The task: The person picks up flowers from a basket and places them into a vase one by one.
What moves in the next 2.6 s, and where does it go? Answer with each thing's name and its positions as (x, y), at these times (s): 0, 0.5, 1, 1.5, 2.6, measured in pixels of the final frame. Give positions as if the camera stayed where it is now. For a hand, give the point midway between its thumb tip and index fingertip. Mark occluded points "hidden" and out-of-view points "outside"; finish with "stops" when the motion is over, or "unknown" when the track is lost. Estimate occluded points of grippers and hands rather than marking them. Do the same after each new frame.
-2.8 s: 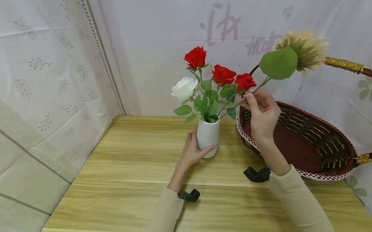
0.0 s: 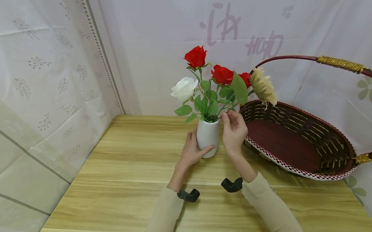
pale yellow sunflower with green leaf: (257, 87) (254, 87) (251, 89) (248, 89) (245, 92)

